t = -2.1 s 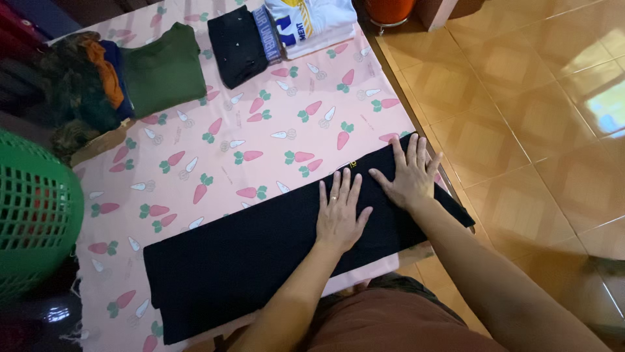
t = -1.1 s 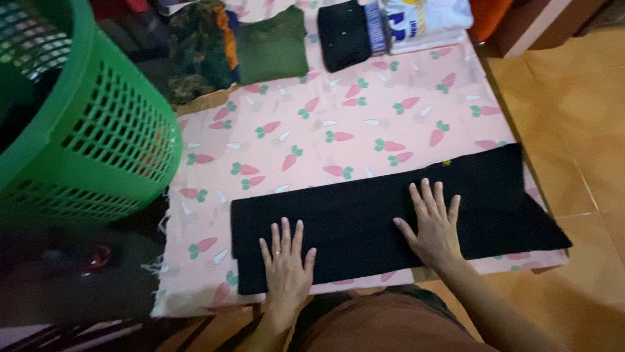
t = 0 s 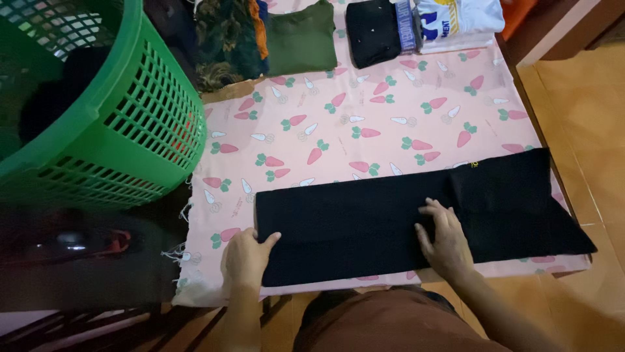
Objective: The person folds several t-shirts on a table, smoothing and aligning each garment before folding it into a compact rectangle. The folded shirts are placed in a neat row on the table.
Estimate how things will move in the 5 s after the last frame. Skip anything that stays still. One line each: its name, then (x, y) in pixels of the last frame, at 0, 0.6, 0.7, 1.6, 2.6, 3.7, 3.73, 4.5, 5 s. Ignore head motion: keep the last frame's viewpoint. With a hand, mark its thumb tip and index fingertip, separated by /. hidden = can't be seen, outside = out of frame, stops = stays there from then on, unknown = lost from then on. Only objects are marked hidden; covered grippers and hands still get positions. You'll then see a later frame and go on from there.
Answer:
black t-shirt with yellow logo: (405, 222) (415, 225) (422, 228) (520, 220) (541, 218) (511, 216) (513, 215) (514, 219) (521, 219)
left hand: (278, 238)/(258, 244) (286, 233)/(282, 204) (297, 234)/(284, 199) (546, 224)/(529, 162) outside (478, 218)/(458, 189) (473, 212)/(453, 185) (456, 191)/(445, 184) (457, 189)/(468, 180)
right hand: (417, 227)/(422, 210) (370, 229)/(379, 192) (371, 232)/(380, 193) (490, 270)/(480, 242) outside (547, 198)/(568, 167) (548, 196)/(572, 164) (529, 195)/(536, 164) (527, 192)/(541, 160)

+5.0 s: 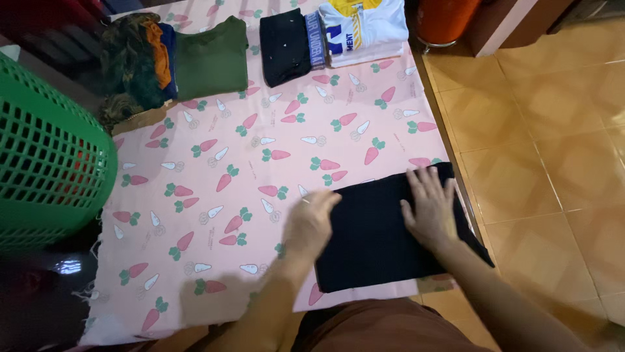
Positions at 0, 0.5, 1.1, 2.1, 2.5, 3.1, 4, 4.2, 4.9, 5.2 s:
black t-shirt with yellow logo: (389, 231) (383, 232) (386, 224) (390, 234) (392, 237) (423, 226) (438, 211) (441, 213) (436, 217) (430, 217)
left hand: (324, 205)/(336, 195) (350, 222)/(334, 192) (372, 242)/(356, 209) (327, 255)/(313, 250) (340, 266)/(323, 212) (404, 254)/(377, 197) (502, 230)/(477, 181) (462, 222)/(474, 194) (434, 224)/(428, 193) (408, 217)/(383, 199)
right hand: (402, 201)/(412, 168) (397, 198)/(414, 162) (383, 234)/(396, 197) (354, 222)/(371, 181) (363, 244)/(378, 201) (407, 295)/(401, 263) (507, 240)/(493, 227) (495, 238)/(504, 217) (437, 229)/(444, 197) (436, 227)/(444, 195)

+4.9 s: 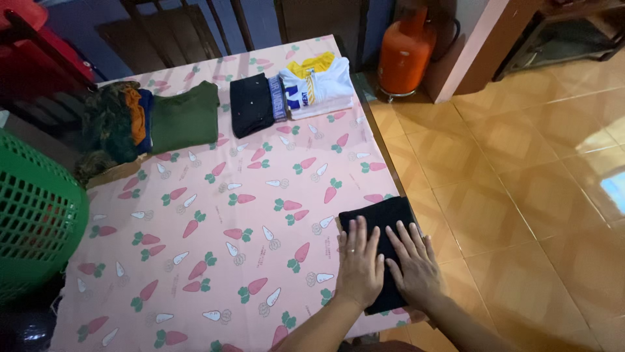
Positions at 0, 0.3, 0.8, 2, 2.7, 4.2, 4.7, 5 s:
black t-shirt with yellow logo: (384, 249) (381, 250) (372, 249) (227, 207) (218, 205) (235, 210) (237, 210) (231, 210)
left hand: (382, 256)/(373, 227) (360, 251)/(339, 235) (357, 256)/(343, 243) (242, 247)/(236, 225) (223, 237)/(213, 207) (186, 220)/(181, 221) (195, 216)/(190, 209) (186, 212)/(195, 211)
right hand: (387, 261)/(390, 229) (387, 259)/(390, 228) (379, 258)/(383, 226) (276, 233)/(276, 208) (241, 231)/(239, 198) (264, 198)/(286, 192) (255, 192)/(274, 199) (247, 193)/(259, 205)

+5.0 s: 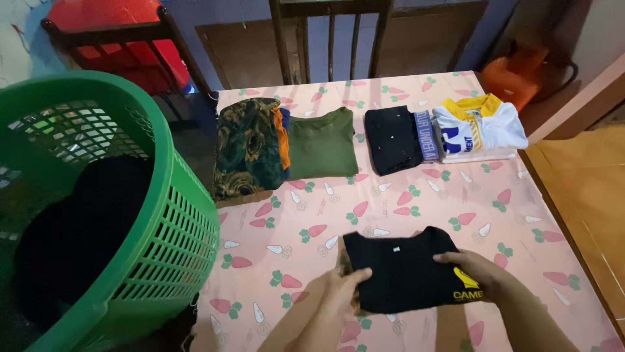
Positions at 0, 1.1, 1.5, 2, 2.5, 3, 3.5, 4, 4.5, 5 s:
black t-shirt with yellow logo: (408, 272) (332, 247) stops
olive green t-shirt: (322, 145) (322, 145) (318, 139) (339, 155) (408, 207) (477, 253) (511, 283) (540, 312) (543, 322) (530, 320)
left hand: (369, 272)/(363, 266) (334, 192)/(328, 170) (336, 161)/(339, 146) (345, 165)/(349, 155) (395, 206)/(386, 177) (490, 225)/(462, 192) (538, 284)/(502, 249) (469, 306)/(457, 288) (436, 330)/(410, 300) outside/(592, 314)
right hand: (437, 259)/(436, 270) (380, 223)/(386, 206) (392, 199)/(383, 194) (374, 167)/(347, 168) (446, 178)/(396, 167) (527, 239)/(464, 229) (552, 268)/(510, 266) outside/(619, 282) outside outside/(624, 294)

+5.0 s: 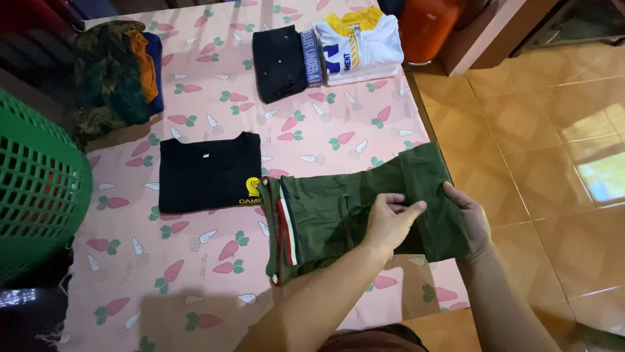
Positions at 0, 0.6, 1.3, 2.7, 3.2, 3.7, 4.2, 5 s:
olive green t-shirt: (363, 213) (366, 219) (340, 220) (331, 224) (331, 221) (329, 222) (326, 220) (288, 227)
left hand: (423, 206)/(402, 200) (455, 204)/(443, 197) (333, 218)/(324, 204) (292, 186)/(282, 181) (282, 181)/(275, 181) (377, 273)/(345, 214) (370, 264)/(337, 220) (312, 273)/(317, 267)
right hand: (449, 185)/(422, 179) (457, 187)/(431, 185) (407, 196)/(402, 183) (365, 183)/(376, 185) (369, 180)/(379, 180) (367, 209)/(373, 207) (365, 210)/(376, 185) (303, 205)/(297, 176)

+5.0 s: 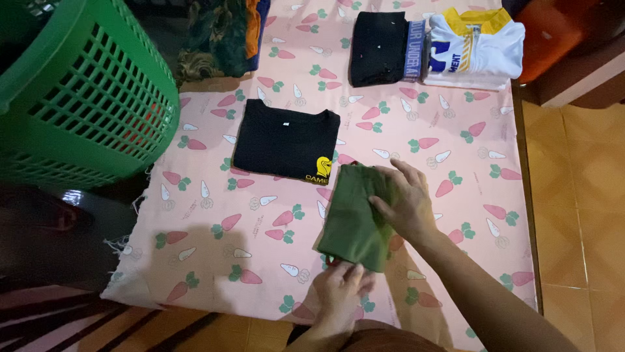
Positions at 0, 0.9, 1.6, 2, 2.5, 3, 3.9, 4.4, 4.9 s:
olive green t-shirt: (356, 217) (362, 204) (380, 189) (371, 208) (374, 208) (380, 208) (381, 237) (380, 246) (381, 245)
left hand: (360, 268)/(363, 264) (352, 249)/(351, 243) (350, 209)/(337, 191) (341, 224)/(319, 209) (343, 224)/(322, 205) (349, 223)/(348, 172) (362, 311)/(351, 294) (339, 250)/(327, 246) (350, 271)/(332, 268)
right hand: (375, 200)/(380, 169) (358, 248)/(353, 205) (422, 192)/(409, 189) (426, 224)/(430, 210) (418, 209)/(430, 204) (412, 221)/(418, 206) (453, 283)/(443, 283) (421, 250)/(432, 251) (413, 249)/(413, 245)

